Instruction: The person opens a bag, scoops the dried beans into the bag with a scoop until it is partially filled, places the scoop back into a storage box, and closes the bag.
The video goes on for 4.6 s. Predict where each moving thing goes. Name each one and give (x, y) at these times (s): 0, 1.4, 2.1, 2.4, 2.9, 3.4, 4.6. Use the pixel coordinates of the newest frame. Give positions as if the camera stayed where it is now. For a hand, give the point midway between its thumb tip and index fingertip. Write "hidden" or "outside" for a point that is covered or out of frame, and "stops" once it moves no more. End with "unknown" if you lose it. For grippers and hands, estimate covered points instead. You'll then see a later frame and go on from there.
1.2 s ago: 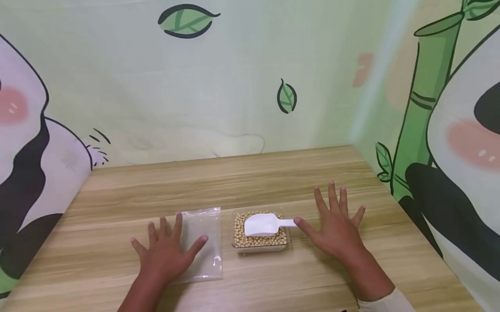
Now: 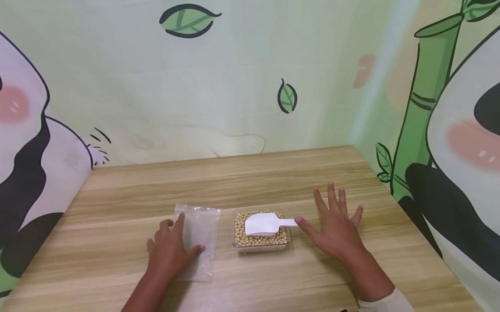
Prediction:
clear plastic zip bag: (195, 243) (195, 235) (233, 241) (242, 243) (245, 237) (248, 244) (246, 268)
left hand: (194, 223) (191, 217) (223, 221) (232, 224) (234, 216) (245, 219) (253, 237)
right hand: (299, 198) (273, 206) (263, 207) (266, 207) (265, 213) (257, 220) (259, 235)

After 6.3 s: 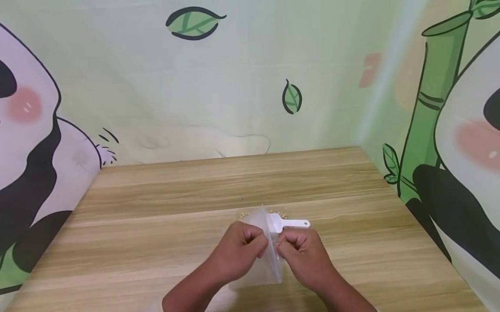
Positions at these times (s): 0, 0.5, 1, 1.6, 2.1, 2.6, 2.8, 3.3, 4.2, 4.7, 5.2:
clear plastic zip bag: (258, 263) (261, 240) (256, 227) (252, 235) (254, 239) (258, 243) (255, 252) (256, 257) (264, 246) stops
left hand: (255, 245) (239, 234) (230, 225) (236, 232) (242, 234) (249, 236) (251, 235) (255, 225) (263, 234) stops
right hand: (276, 245) (297, 232) (293, 231) (279, 235) (274, 231) (268, 238) (263, 241) (268, 232) (268, 228) (267, 229) (270, 226)

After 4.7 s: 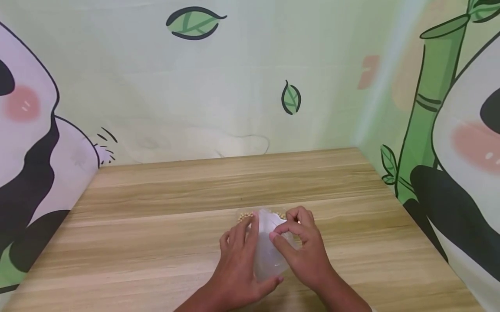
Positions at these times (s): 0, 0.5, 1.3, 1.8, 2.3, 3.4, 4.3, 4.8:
clear plastic zip bag: (267, 249) (266, 246) (260, 238) (257, 238) (258, 240) (237, 228) (227, 228) (225, 226)
left hand: (266, 238) (264, 236) (255, 231) (253, 230) (253, 233) (237, 222) (226, 222) (222, 220)
right hand: (266, 229) (269, 226) (273, 219) (276, 221) (275, 223) (301, 203) (294, 214) (289, 218)

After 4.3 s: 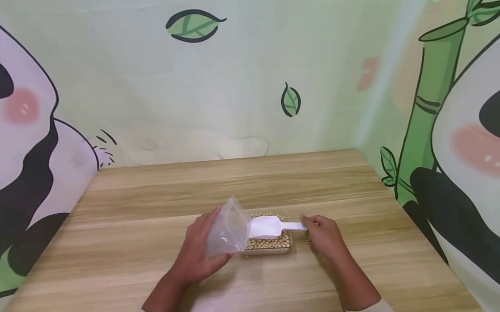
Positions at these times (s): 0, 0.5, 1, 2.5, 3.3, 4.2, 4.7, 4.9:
white plastic scoop: (272, 227) (272, 227) (276, 224) (287, 222) (282, 223) (277, 224) (280, 220) (283, 218)
right hand: (294, 217) (289, 220) (292, 213) (294, 215) (295, 214) (297, 215) (299, 211) (302, 209)

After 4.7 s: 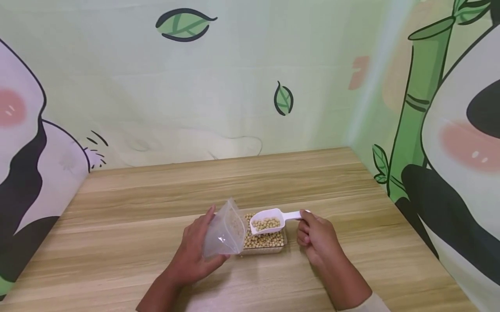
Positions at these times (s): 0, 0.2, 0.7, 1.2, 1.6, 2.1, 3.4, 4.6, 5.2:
white plastic scoop: (274, 219) (277, 217) (276, 214) (266, 218) (264, 221) (273, 215) (280, 220) (278, 220) (274, 222)
right hand: (293, 210) (296, 207) (299, 205) (297, 212) (288, 215) (296, 212) (282, 218) (291, 209) (292, 212)

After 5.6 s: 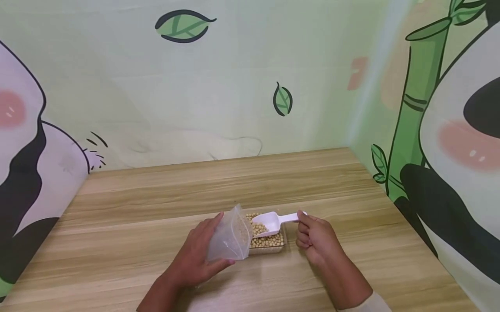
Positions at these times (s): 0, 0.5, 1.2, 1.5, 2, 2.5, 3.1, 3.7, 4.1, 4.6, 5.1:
white plastic scoop: (273, 222) (275, 218) (278, 214) (269, 220) (261, 223) (262, 223) (279, 212) (282, 217) stops
right hand: (295, 212) (296, 208) (301, 204) (293, 209) (286, 217) (278, 215) (296, 204) (294, 204) (294, 204) (292, 206) (291, 207)

